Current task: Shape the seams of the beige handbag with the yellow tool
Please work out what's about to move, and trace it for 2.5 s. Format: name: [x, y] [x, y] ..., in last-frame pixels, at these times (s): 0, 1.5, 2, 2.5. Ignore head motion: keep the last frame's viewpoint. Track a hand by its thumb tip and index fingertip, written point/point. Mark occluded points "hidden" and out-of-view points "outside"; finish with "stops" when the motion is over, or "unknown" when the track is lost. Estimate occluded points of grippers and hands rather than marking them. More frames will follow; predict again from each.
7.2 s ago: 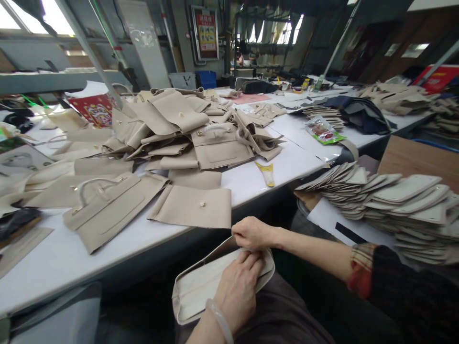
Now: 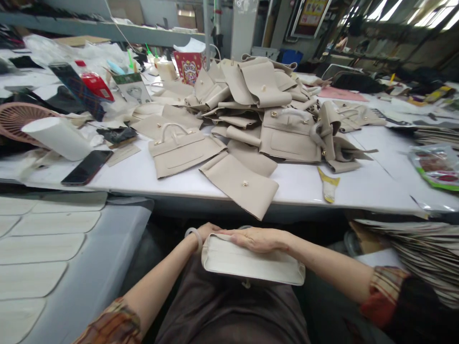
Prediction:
left hand: [230, 229]/[224, 237] [283, 279]/[275, 280] [280, 273]/[272, 279] [280, 275]/[274, 281]

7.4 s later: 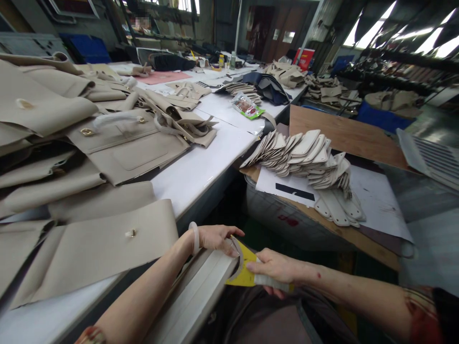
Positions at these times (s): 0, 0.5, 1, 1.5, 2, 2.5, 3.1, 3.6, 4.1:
beige handbag: [195, 298] [195, 295] [192, 302] [194, 308] [202, 292] [201, 297] [204, 299] [202, 297] [201, 302]
yellow notched scraper tool: [247, 269] [246, 268] [229, 278] [253, 250] [227, 238] [209, 229] [231, 226] [229, 227] [233, 235]
left hand: [240, 260]/[245, 238] [238, 260]/[244, 234] [240, 256]/[241, 220] [215, 240]/[220, 242] [215, 239]/[223, 242] [219, 239]/[223, 251] [218, 240]/[206, 225] [217, 243]/[217, 228] [217, 243]/[218, 236]
right hand: [246, 266]/[253, 278] [241, 266]/[251, 280] [226, 264]/[229, 293] [243, 248]/[245, 267] unknown

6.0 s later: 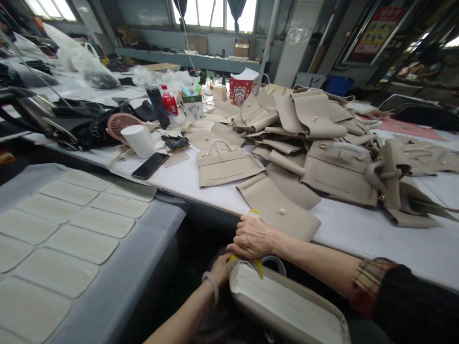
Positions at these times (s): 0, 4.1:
yellow notched scraper tool: [251, 250] [262, 337]
right hand: [229, 249]/[244, 247] outside

